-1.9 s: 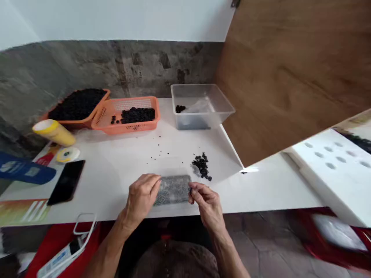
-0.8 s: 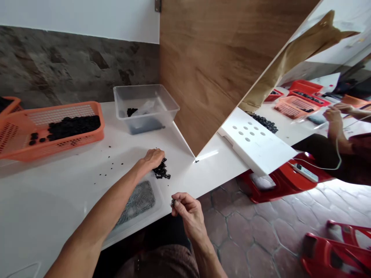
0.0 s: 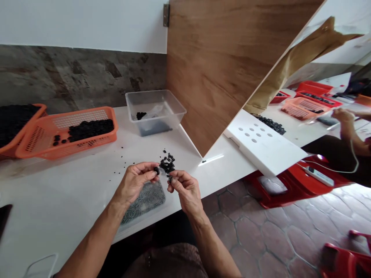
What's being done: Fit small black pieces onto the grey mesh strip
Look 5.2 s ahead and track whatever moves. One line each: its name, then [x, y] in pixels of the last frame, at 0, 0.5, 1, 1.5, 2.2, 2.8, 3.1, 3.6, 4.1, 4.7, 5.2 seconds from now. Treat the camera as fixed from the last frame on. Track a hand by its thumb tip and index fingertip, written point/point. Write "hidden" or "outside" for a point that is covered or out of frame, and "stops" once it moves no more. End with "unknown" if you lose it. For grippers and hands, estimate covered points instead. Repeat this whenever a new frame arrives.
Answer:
small black plastic insert: [169, 179] [146, 190] [141, 190] [138, 200] [136, 201] [138, 202] [137, 204] [138, 207] [139, 206] [139, 209] [143, 216]
round black plastic cap: [157, 170] [143, 192] [138, 200] [130, 206] [134, 206] [135, 204] [136, 204] [136, 206] [137, 205] [138, 210] [142, 218]
left hand: [157, 172]/[159, 166] [142, 193]/[140, 188] [140, 204]/[136, 193] [133, 211]/[129, 198] [136, 212]/[134, 199] [137, 210]/[135, 195] [136, 209]/[137, 195] [134, 207]/[137, 204] [137, 207]/[140, 203] [138, 208]/[140, 217] [140, 213]/[141, 228]
right hand: [172, 178]/[170, 174] [148, 189]/[147, 185] [143, 189]/[143, 184] [139, 199]/[138, 195] [138, 202]/[136, 198] [138, 203]/[136, 197] [138, 206]/[136, 202] [138, 208]/[140, 208] [138, 205]/[141, 213] [137, 217]/[133, 203] [138, 226]/[133, 212]

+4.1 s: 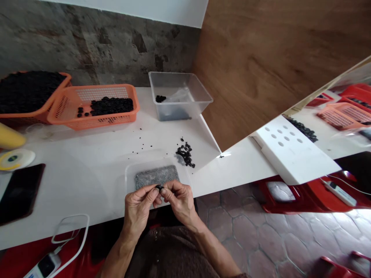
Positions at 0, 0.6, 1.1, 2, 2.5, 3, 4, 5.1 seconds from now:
small black plastic insert: [161, 188] [162, 192] [166, 200] [164, 187] [158, 182] hidden hidden hidden
round black plastic cap: [159, 188] [161, 193] [165, 200] [163, 188] [157, 182] hidden hidden hidden
left hand: [158, 189]/[160, 186] [161, 191]/[161, 199] [164, 196]/[164, 209] [162, 187]/[163, 197] [158, 179]/[158, 182] [125, 135]/[125, 133] [131, 173]/[132, 169] [119, 175]/[120, 171]
right hand: [162, 188]/[163, 196] [160, 199]/[155, 185] [162, 208]/[156, 193] [160, 195]/[156, 183] [177, 186]/[172, 184] [204, 171]/[201, 170] [193, 163]/[194, 156] [186, 150]/[186, 149]

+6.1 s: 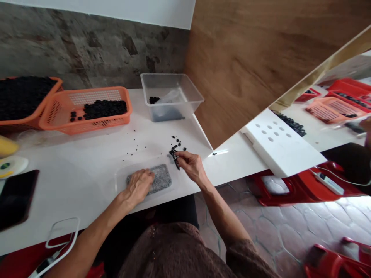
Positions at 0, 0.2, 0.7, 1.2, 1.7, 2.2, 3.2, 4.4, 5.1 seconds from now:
small black plastic insert: [176, 154] [169, 170] [167, 172] [158, 177] [156, 178] [156, 178] [154, 183] [153, 184] [152, 179]
tiny metal spring: hidden hidden [155, 175] [152, 174] [153, 177] [154, 178] [151, 184] [150, 185] hidden
left hand: [148, 179]/[152, 182] [150, 180]/[154, 183] [156, 176]/[157, 175] [152, 174]/[153, 173] [152, 176]/[153, 177] [153, 180]/[155, 177] [148, 185]/[148, 183] [149, 186]/[150, 183] [147, 181]/[148, 178]
right hand: [178, 158]/[173, 155] [172, 171]/[167, 167] [168, 174]/[164, 171] [159, 179]/[155, 178] [159, 178]/[154, 184] [158, 178]/[154, 184] [156, 183]/[156, 185] [154, 185]/[153, 187] [155, 180]/[154, 182]

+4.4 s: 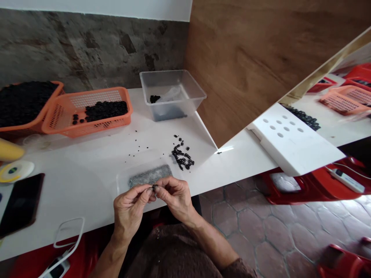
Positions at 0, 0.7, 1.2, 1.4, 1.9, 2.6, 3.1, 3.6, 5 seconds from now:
clear shallow tray of small grey metal parts: [150, 178] [150, 178] [150, 178] [150, 178] [151, 188] [150, 188] [148, 180] stops
small black plastic insert: [154, 188] [153, 182] [192, 174] [221, 177] [225, 183] [223, 182] [178, 184] [156, 186] [149, 191]
round black plastic cap: hidden hidden hidden hidden hidden [202, 166] [170, 183] [150, 190] [144, 196]
left hand: [150, 189]/[152, 186] [148, 183]/[150, 181] [174, 180]/[175, 175] [197, 179]/[201, 172] [192, 171]/[194, 166] [208, 161]/[207, 165] [169, 182]/[169, 178] [148, 195]/[149, 184] [143, 198]/[148, 195]
right hand: [155, 189]/[154, 191] [156, 183]/[155, 185] [193, 175]/[192, 175] [222, 176]/[221, 176] [226, 182]/[225, 182] [224, 181]/[223, 181] [180, 182]/[180, 183] [158, 183]/[158, 186] [150, 190]/[151, 192]

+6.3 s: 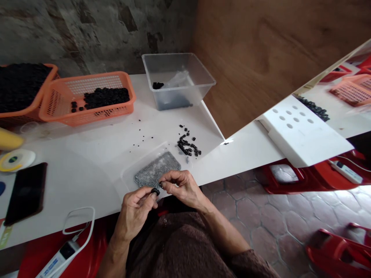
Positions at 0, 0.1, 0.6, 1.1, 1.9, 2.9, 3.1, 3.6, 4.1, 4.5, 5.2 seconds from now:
small black plastic insert: [161, 184] [160, 185] [159, 187] [159, 189] [159, 189] [160, 191] stops
left hand: [155, 192]/[158, 194] [156, 193]/[159, 193] [157, 193]/[160, 195] [155, 193]/[162, 194] [155, 192]/[157, 186] stops
right hand: [162, 184]/[159, 186] [162, 184]/[159, 186] [161, 186]/[157, 188] [160, 186]/[157, 189] [161, 187]/[158, 188] [163, 195]/[160, 187] [162, 195]/[159, 189] [164, 188]/[159, 186] stops

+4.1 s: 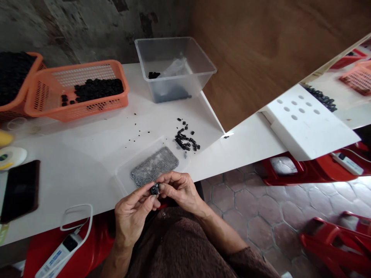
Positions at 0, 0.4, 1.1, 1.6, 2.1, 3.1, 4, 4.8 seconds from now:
left hand: [154, 195]/[152, 183] [154, 195]/[152, 183] [153, 194]/[152, 183] [154, 195]/[152, 181] [152, 194]/[151, 182] [152, 191]/[152, 178] [154, 188]/[156, 185] [150, 191]/[155, 187]

